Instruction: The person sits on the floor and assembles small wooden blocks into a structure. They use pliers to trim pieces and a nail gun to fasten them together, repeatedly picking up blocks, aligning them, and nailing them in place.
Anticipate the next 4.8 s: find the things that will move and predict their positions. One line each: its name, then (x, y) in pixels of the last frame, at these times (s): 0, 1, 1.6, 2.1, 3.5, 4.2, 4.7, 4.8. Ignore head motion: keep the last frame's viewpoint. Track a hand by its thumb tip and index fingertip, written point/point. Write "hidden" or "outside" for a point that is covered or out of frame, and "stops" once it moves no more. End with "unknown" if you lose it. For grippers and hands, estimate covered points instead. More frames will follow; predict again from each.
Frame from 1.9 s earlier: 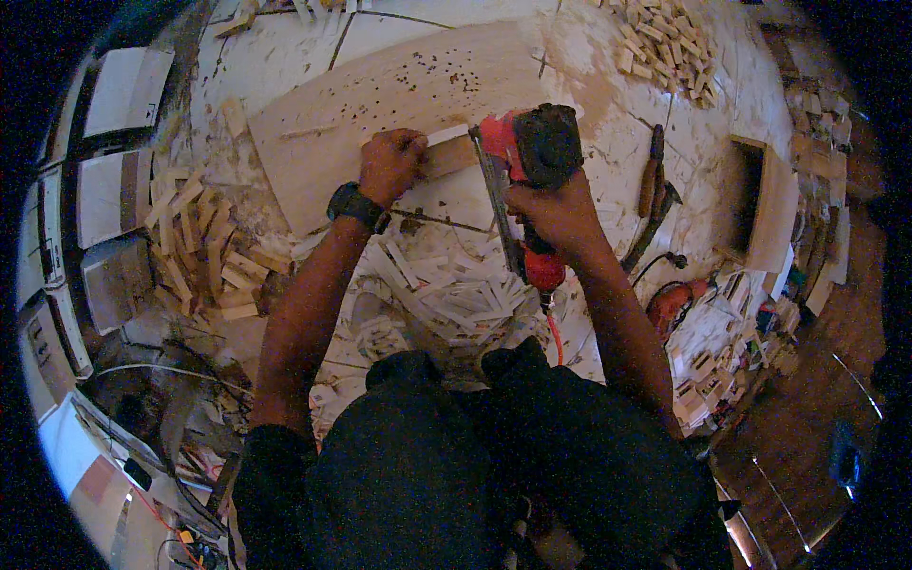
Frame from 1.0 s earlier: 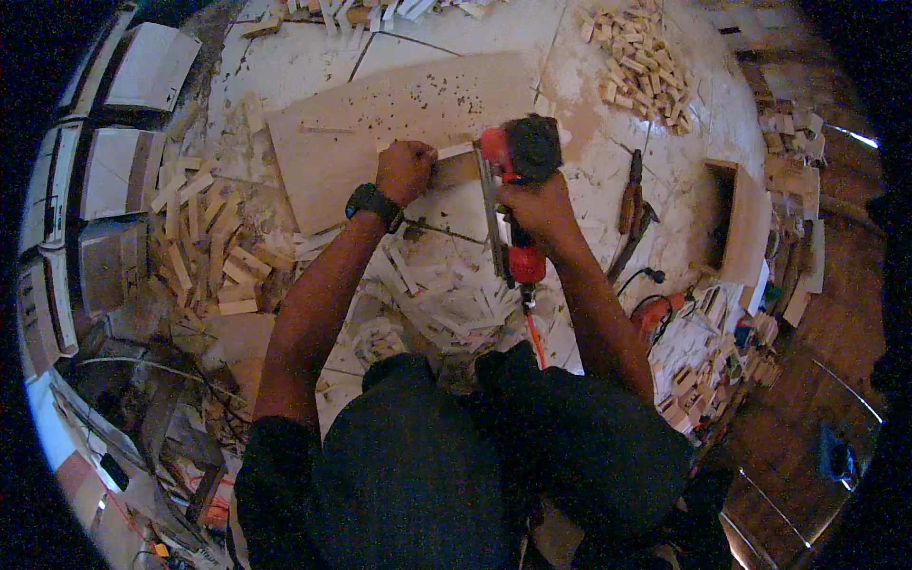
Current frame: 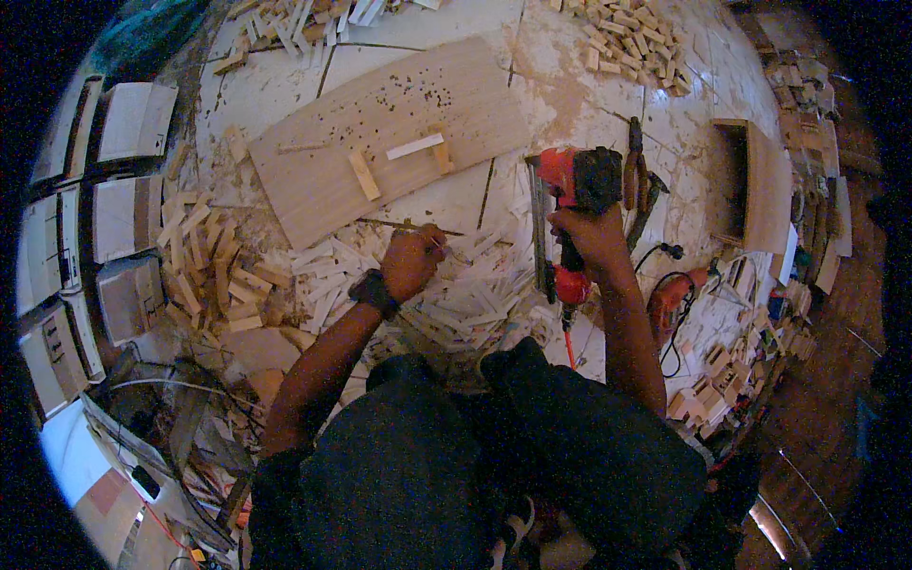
red and black nail gun: (573, 199) (492, 188) (481, 182) (573, 182) (585, 198) (493, 174) (475, 168) (474, 168)
thin white strip: (439, 244) (426, 166) (426, 158) hidden hidden hidden hidden hidden
left hand: (443, 249)/(439, 245) (410, 175)/(407, 183) (409, 165)/(404, 175) (352, 68)/(345, 76) (469, 221)/(461, 215) (417, 152)/(412, 153) stops
right hand: (553, 217)/(559, 193) (477, 211)/(478, 176) (463, 195)/(462, 168) (549, 200)/(559, 181) (562, 215)/(573, 197) (476, 190)/(474, 157) (457, 187)/(462, 163) (457, 189)/(457, 163)

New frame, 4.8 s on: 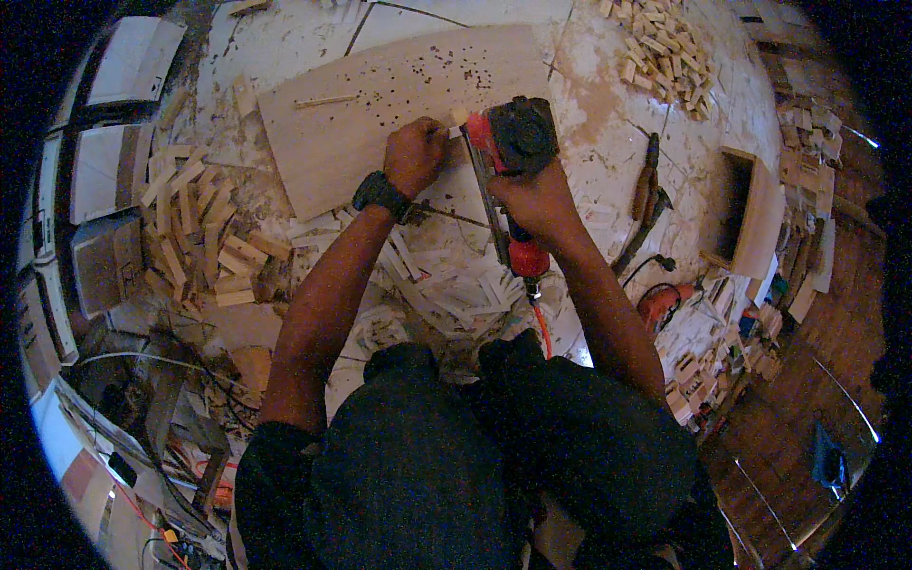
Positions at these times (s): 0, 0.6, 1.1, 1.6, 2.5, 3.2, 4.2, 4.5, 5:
red and black nail gun: (513, 162) (586, 181) (606, 209) (592, 199) (520, 182) (536, 178) (594, 208) (587, 203) (613, 216)
left hand: (443, 133)/(437, 133) (438, 131)/(427, 122) (445, 271)/(440, 261) (420, 164)/(404, 151) (427, 156)/(406, 144) (424, 155)/(407, 147) (260, 98)/(245, 106) (262, 100)/(247, 98) (207, 118)/(190, 111)
right hand: (493, 181)/(495, 154) (563, 196)/(573, 175) (586, 221)/(594, 203) (569, 212)/(578, 195) (497, 204)/(501, 173) (517, 194)/(523, 176) (579, 215)/(589, 200) (575, 213)/(577, 192) (595, 226)/(604, 201)

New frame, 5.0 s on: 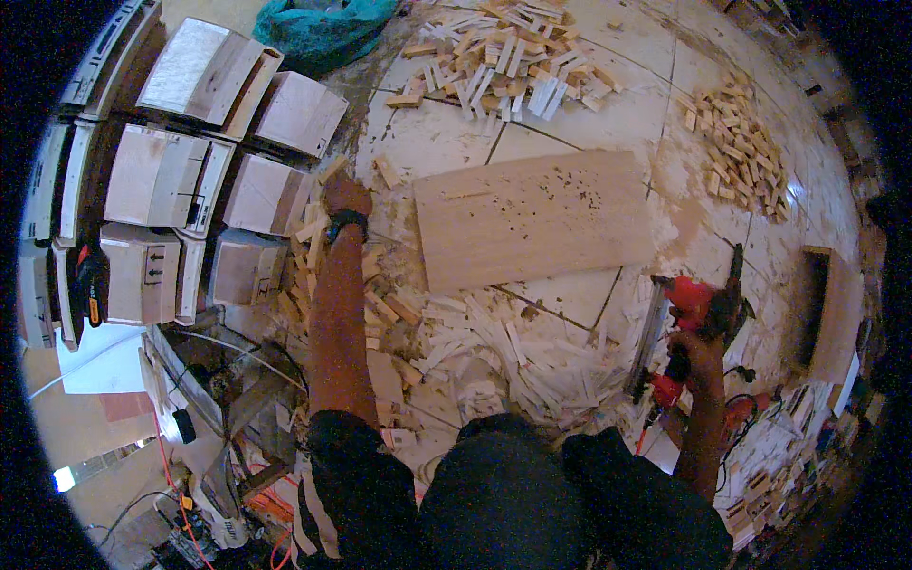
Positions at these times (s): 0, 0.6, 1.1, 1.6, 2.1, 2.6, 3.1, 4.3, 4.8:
red and black nail gun: (693, 323) (678, 310) (696, 327) (688, 320) (634, 287) (611, 280) (615, 274) (678, 316) (633, 297)
small wooden block: (333, 170) (475, 217) (576, 246) stops
thin white strip: hidden hidden hidden (561, 274) (567, 246) (564, 246) (570, 245) (555, 238) (555, 238)
left hand: (359, 187)/(345, 176) (478, 215)/(460, 198) (592, 318)/(597, 307) (567, 281)/(566, 278) (560, 256)/(562, 241) (558, 258)/(564, 243) (560, 255)/(564, 240) (555, 279)/(554, 282) (555, 260)/(531, 235)
right hand: (676, 332)/(686, 309) (665, 324)/(674, 306) (677, 340)/(685, 318) (668, 334)/(675, 313) (616, 305)/(624, 281) (593, 297)/(598, 270) (600, 288)/(606, 274) (656, 327)/(666, 314) (613, 313)/(624, 292)

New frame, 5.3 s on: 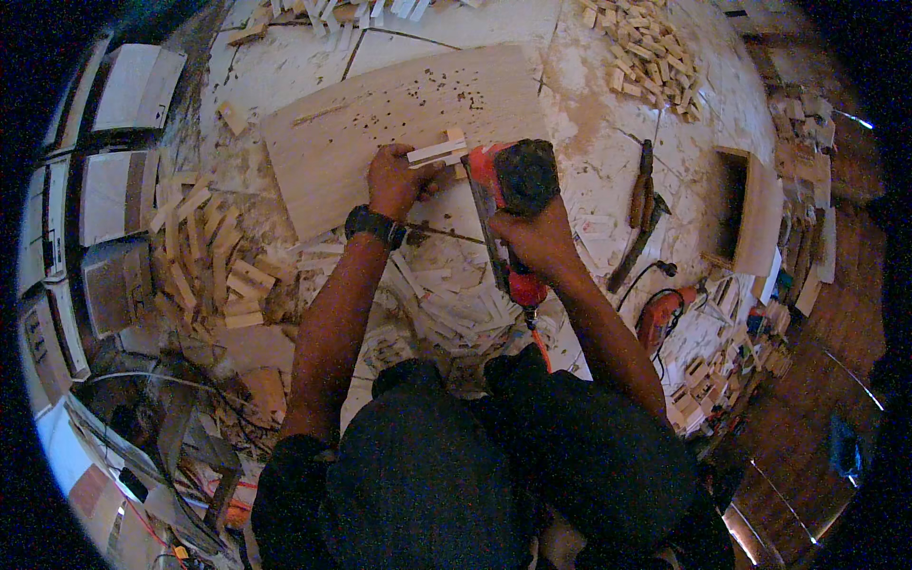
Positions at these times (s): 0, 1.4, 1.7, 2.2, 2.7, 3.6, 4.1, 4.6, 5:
red and black nail gun: (514, 198) (506, 190) (568, 194) (607, 220) (611, 219) (622, 227) stops
thin white strip: hidden hidden hidden hidden hidden hidden hidden (497, 251) (446, 194)
left hand: (439, 165)/(415, 153) (440, 166)/(415, 153) (434, 154)/(419, 154) (384, 8)/(381, 6) (291, 293)/(279, 273) (445, 158)/(432, 142) (459, 169)/(436, 159) (485, 250)/(484, 235) (460, 200)/(453, 200)
right hand: (498, 218)/(502, 191) (486, 199)/(480, 166) (544, 202)/(551, 182) (591, 226)/(603, 211) (591, 228)/(604, 212) (599, 237)/(612, 221) stops

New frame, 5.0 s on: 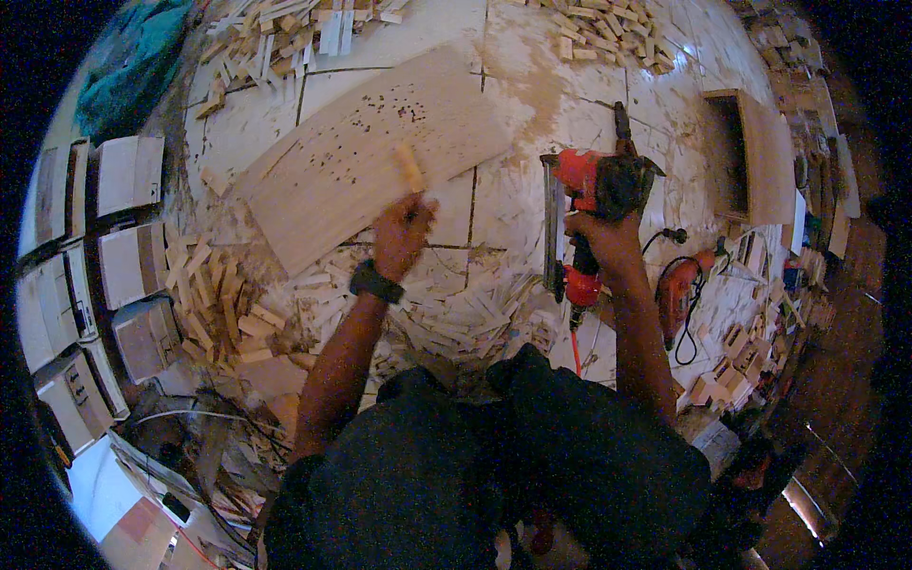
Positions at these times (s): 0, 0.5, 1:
red and black nail gun: (593, 204) (518, 188) (460, 179)
thin white strip: (416, 208) (409, 164) (410, 164)
left hand: (430, 211)/(426, 211) (395, 164)/(394, 168) (399, 165)/(398, 168)
right hand: (568, 221)/(579, 200) (500, 207)/(505, 180) (441, 201)/(444, 176)

